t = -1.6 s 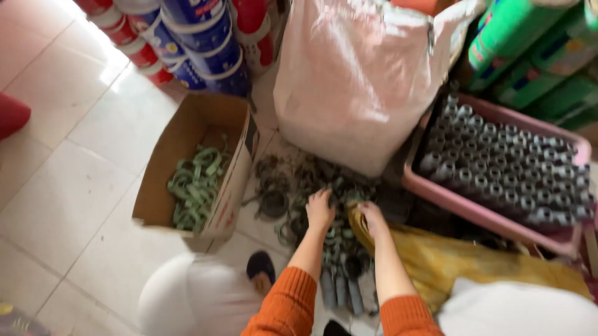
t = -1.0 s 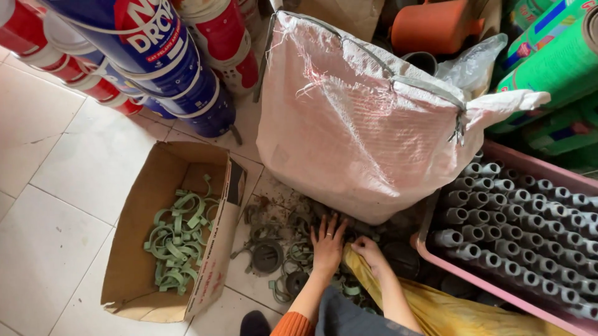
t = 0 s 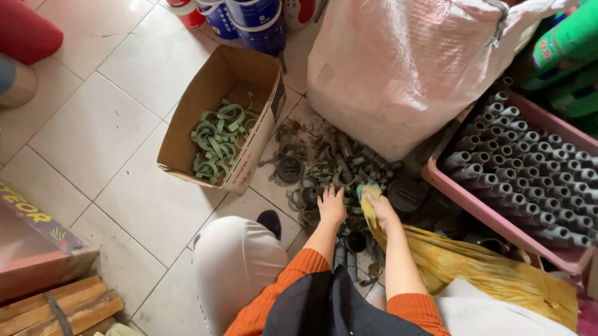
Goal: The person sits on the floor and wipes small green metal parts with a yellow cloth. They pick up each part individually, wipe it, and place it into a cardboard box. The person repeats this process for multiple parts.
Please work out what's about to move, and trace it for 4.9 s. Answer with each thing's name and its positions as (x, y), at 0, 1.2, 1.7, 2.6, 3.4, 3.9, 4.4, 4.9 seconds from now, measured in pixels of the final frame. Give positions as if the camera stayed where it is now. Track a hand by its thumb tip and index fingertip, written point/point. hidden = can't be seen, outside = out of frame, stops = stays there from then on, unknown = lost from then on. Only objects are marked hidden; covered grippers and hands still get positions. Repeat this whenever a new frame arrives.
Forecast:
yellow cloth: (462, 264) (482, 276) (479, 266) (466, 264) (467, 259) (467, 260) (467, 263) (469, 269)
left hand: (343, 207)/(342, 189) (360, 212)/(370, 198) (347, 199)/(342, 182) (326, 191)/(333, 167) (356, 175)/(337, 168) (344, 199)/(342, 182) (344, 202)/(348, 188) (342, 201)/(338, 190)
right hand: (368, 194)/(371, 195) (428, 217)/(423, 217) (418, 207)/(416, 209) (395, 207)/(396, 211) (392, 203)/(396, 211) (386, 204)/(391, 209) (388, 211)/(391, 216) (390, 216)/(392, 219)

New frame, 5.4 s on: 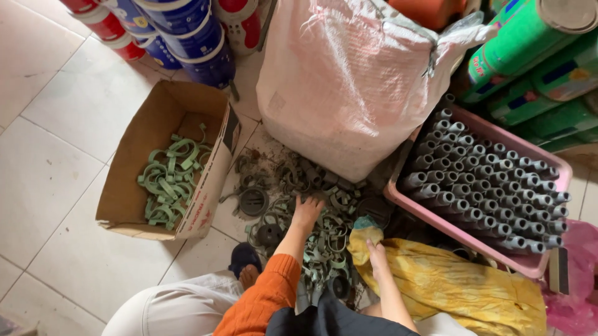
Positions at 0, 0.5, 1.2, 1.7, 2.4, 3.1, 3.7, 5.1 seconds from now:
yellow cloth: (447, 282) (449, 286) (459, 302) (463, 307) (464, 303) (471, 304) (470, 303) (464, 300)
green pipe clamp: hidden (333, 216) (346, 251) (344, 254) (343, 252) (357, 249) (355, 255) (364, 254)
left hand: (306, 221)/(322, 203) (335, 232)/(334, 195) (340, 241)/(351, 229) (338, 240)/(342, 235) (341, 245)/(337, 242) (350, 237)/(347, 234) (353, 242)/(350, 241) (371, 275)/(364, 269)
right hand: (368, 238)/(370, 239) (365, 236)/(371, 237) (370, 238)/(365, 236) (354, 251)/(355, 247) (353, 252)/(361, 238) (365, 251)/(368, 238) (361, 251)/(363, 244) (378, 244)/(382, 243)

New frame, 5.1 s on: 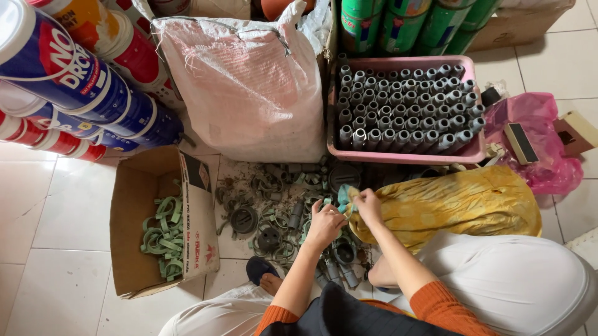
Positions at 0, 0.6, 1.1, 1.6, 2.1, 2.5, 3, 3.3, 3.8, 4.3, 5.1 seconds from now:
green pipe clamp: (336, 209) (327, 204) (330, 209) (330, 206) (326, 214) (326, 213) (321, 215) (323, 216) (337, 213) (333, 212) (328, 210)
left hand: (348, 223)/(343, 221) (331, 207)/(319, 198) (338, 218)/(329, 205) (336, 218)/(328, 208) (335, 224)/(330, 216) (325, 215)/(325, 211) (318, 212)/(318, 213) (324, 217)/(322, 216) (336, 216)/(334, 213) (341, 219)/(332, 214) (328, 219)/(322, 208)
right hand: (354, 197)/(358, 195) (340, 204)/(343, 200) (332, 210)/(337, 203) (353, 192)/(355, 183) (333, 205)/(333, 203) (337, 217)/(323, 209) (327, 219)/(321, 214) (329, 220)/(325, 214) (346, 208)/(343, 204) (340, 211)/(333, 203) (346, 197)/(346, 198)

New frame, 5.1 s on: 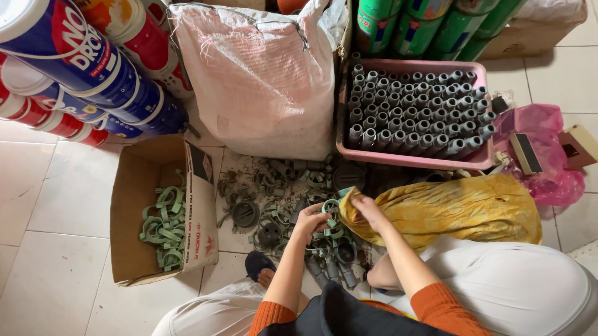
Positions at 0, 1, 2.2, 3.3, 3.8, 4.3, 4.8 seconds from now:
green pipe clamp: (330, 209) (316, 207) hidden hidden hidden hidden hidden
green pipe clamp: hidden hidden hidden hidden (317, 248) (326, 244) (339, 213)
left hand: (331, 218)/(324, 207) (306, 211)/(310, 204) (253, 203)/(249, 201) (315, 231)/(316, 227) (316, 258)/(313, 248) (325, 252)/(321, 249) (342, 219)/(338, 215)
right hand: (348, 198)/(348, 199) (340, 207)/(336, 203) (350, 215)/(348, 204) (354, 195)/(356, 195) (349, 200)/(350, 200) (340, 204)/(342, 204) (346, 197)/(343, 197)

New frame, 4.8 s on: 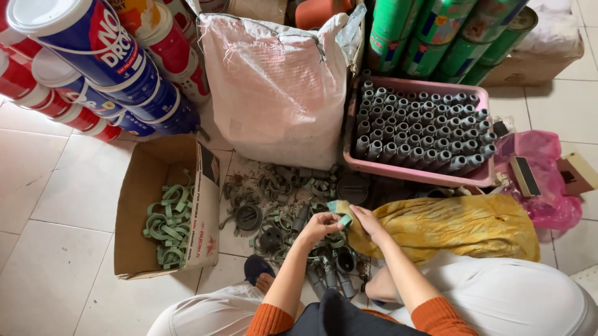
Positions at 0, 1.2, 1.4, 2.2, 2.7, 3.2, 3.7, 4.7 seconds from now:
green pipe clamp: (343, 220) (341, 227) (340, 224) (343, 223) (340, 222) (338, 231) (342, 232) (314, 215)
left hand: (345, 226)/(341, 222) (346, 239)/(343, 229) (346, 233)/(341, 224) (351, 231)/(346, 226) (343, 223)/(333, 223) (338, 222)/(333, 215) (337, 228)/(331, 219) (313, 215)/(305, 218)
right hand: (349, 205)/(347, 206) (345, 215)/(349, 210) (359, 206)/(362, 204) (361, 205)/(367, 203) (343, 214)/(345, 205) (335, 225)/(336, 213) (343, 221)/(343, 212) (353, 207)/(357, 207)

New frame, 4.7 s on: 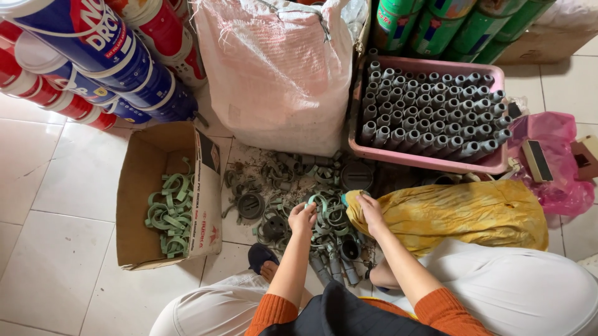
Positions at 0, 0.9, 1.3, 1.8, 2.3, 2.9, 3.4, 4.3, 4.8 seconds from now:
green pipe clamp: (316, 203) (340, 215) (339, 214) (331, 210) (347, 216) (272, 167) hidden hidden hidden
left hand: (315, 203)/(307, 205) (342, 214)/(336, 205) (339, 217)/(335, 207) (326, 205)/(325, 205) (351, 224)/(350, 213) (268, 180)/(263, 177) (249, 194)/(245, 193) (283, 212)/(285, 206) (290, 204)/(286, 198)
right hand: (356, 194)/(360, 194) (351, 200)/(351, 211) (346, 198)/(347, 205) (342, 209)/(344, 203) (349, 208)/(353, 205) (371, 213)/(375, 210) stops

